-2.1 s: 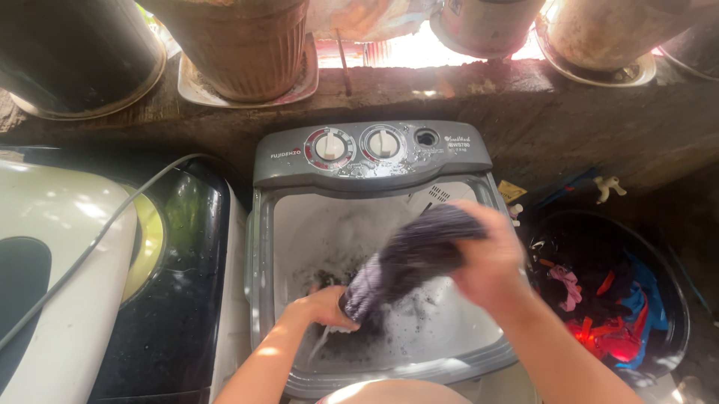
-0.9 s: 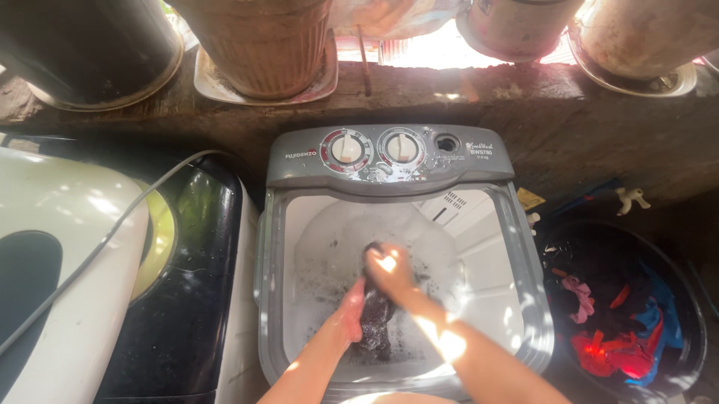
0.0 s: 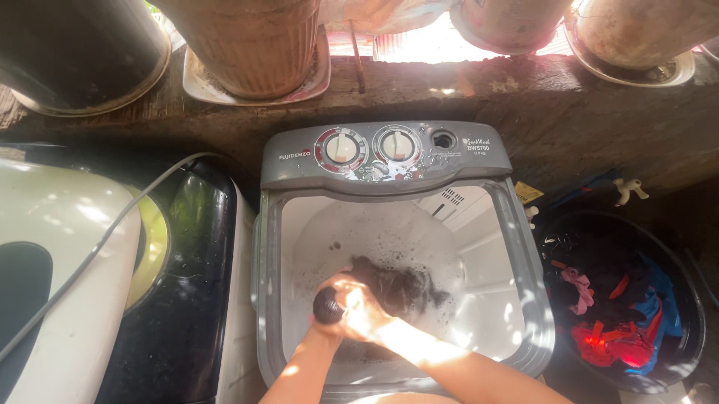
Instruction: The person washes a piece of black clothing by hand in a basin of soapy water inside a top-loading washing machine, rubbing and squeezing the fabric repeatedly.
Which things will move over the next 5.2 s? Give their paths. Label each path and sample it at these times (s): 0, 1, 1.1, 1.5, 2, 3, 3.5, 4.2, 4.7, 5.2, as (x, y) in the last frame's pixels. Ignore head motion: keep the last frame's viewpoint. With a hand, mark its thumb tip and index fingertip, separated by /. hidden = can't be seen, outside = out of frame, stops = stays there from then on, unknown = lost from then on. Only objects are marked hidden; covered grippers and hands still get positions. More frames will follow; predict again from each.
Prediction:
black garment: (348, 301) (370, 306) (372, 301) (381, 302) (408, 274) (368, 291) (360, 289) (364, 294) (374, 292) (386, 276)
left hand: (342, 272)/(359, 273) (361, 273)/(378, 283) (368, 274)/(380, 284) (370, 300)/(377, 277) (370, 321)/(374, 298) (352, 259)/(363, 257) (349, 265)/(368, 269) (351, 265)/(371, 267) (373, 274)/(375, 267) (386, 285)/(385, 267)
right hand: (327, 309)/(335, 273) (355, 284)/(361, 276) (374, 267)/(386, 270) (376, 305)/(369, 288) (455, 271)/(444, 241) (396, 304)/(392, 290) (346, 269)/(347, 259) (341, 301)/(341, 294) (378, 288)/(358, 261) (388, 258)/(383, 234)

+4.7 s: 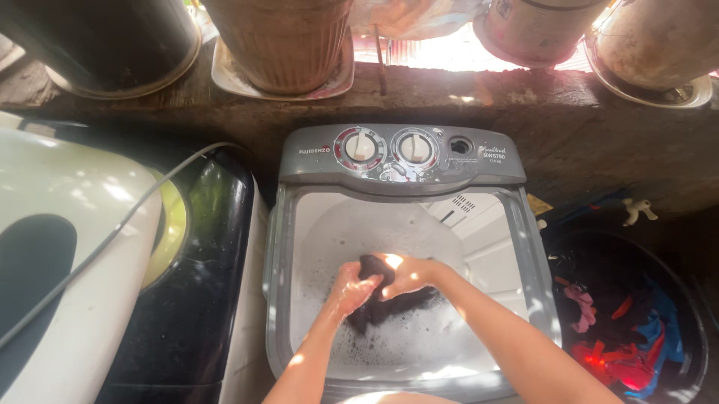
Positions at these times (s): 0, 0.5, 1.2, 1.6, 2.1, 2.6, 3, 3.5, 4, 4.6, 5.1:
black garment: (380, 292) (396, 274) (416, 269) (401, 286) (399, 303) (421, 255) (385, 292) (382, 299) (391, 287) (365, 261) (371, 285)
left hand: (380, 273)/(382, 267) (394, 284)/(393, 267) (386, 268)/(390, 270) (406, 258)/(401, 238) (381, 303)/(365, 282) (359, 249)/(378, 246) (349, 265)/(374, 268) (362, 259)/(375, 271) (374, 295)/(375, 287) (314, 225)/(329, 217) (348, 261)/(367, 263)
right hand: (384, 287)/(366, 260) (400, 255)/(397, 232) (438, 259)/(436, 227) (406, 289)/(401, 233) (404, 276)/(398, 263) (550, 199)/(485, 179) (341, 282)/(350, 276) (351, 271)/(363, 280) (439, 233)/(439, 249) (421, 262)/(419, 260) (339, 275)/(345, 263)

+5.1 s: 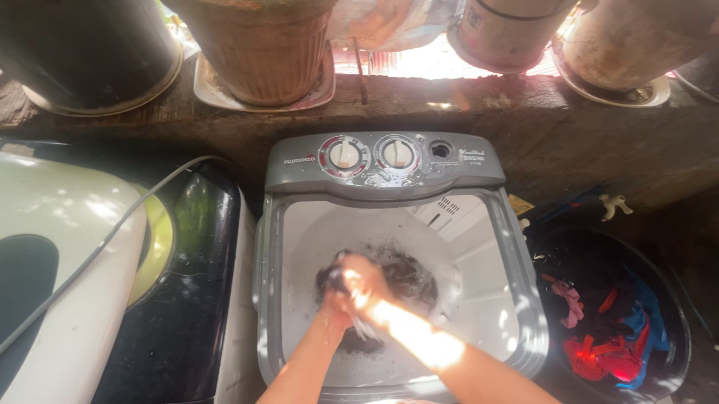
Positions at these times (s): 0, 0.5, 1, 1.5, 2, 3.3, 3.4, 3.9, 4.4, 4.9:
black garment: (365, 288) (364, 292) (376, 287) (370, 300) (384, 283) (404, 281) (389, 288) (384, 295) (382, 290) (386, 296)
left hand: (341, 266)/(360, 267) (354, 263)/(367, 269) (355, 258)/(375, 271) (361, 270)/(381, 282) (361, 270)/(346, 280) (360, 273)/(362, 265) (369, 283)/(372, 274) (337, 254)/(358, 255) (359, 270)/(375, 274) (382, 308)/(378, 296)
right hand: (334, 280)/(339, 268) (358, 272)/(370, 273) (402, 248)/(398, 243) (354, 267)/(361, 264) (427, 243)/(433, 251) (448, 250)/(459, 254) (408, 274)/(414, 254) (366, 271)/(370, 252) (340, 268)/(349, 267) (366, 238)/(383, 257)

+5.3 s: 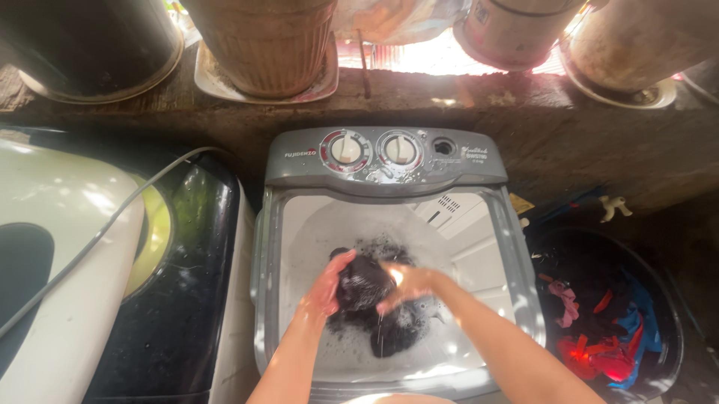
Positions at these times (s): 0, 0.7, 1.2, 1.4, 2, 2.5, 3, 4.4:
black garment: (371, 294) (370, 287) (386, 302) (366, 285) (374, 283) (372, 294) (370, 282) (371, 299)
left hand: (353, 254)/(366, 263) (360, 267)/(378, 274) (387, 295)/(388, 287) (348, 262)/(365, 262) (361, 268)/(377, 272) (360, 259)/(376, 263) (348, 260)/(360, 263) (349, 262)/(373, 265)
right hand: (386, 300)/(387, 265) (364, 268)/(369, 252) (384, 319)/(378, 282) (384, 309)/(384, 269) (362, 274)/(367, 248) (385, 278)/(386, 266) (390, 282)/(393, 249) (397, 362)/(393, 327)

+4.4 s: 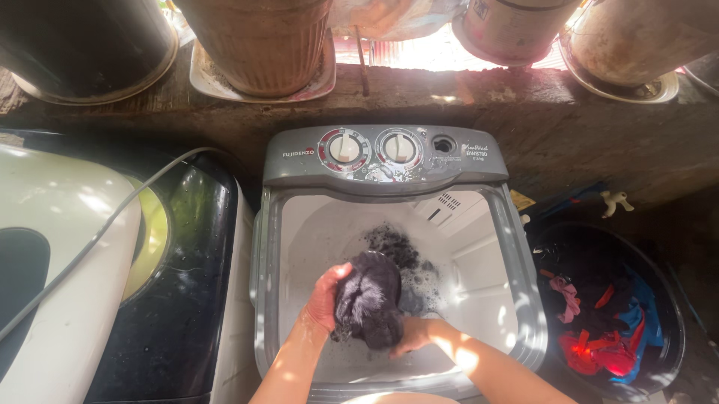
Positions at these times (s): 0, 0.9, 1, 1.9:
black garment: (368, 299) (371, 289) (372, 284) (368, 278)
left hand: (346, 262)/(370, 264) (373, 275)/(370, 258) (381, 271)/(379, 260) (378, 232)/(360, 243)
right hand: (394, 361)/(390, 326) (365, 278)/(352, 256) (378, 276)/(362, 239) (363, 279)/(364, 277)

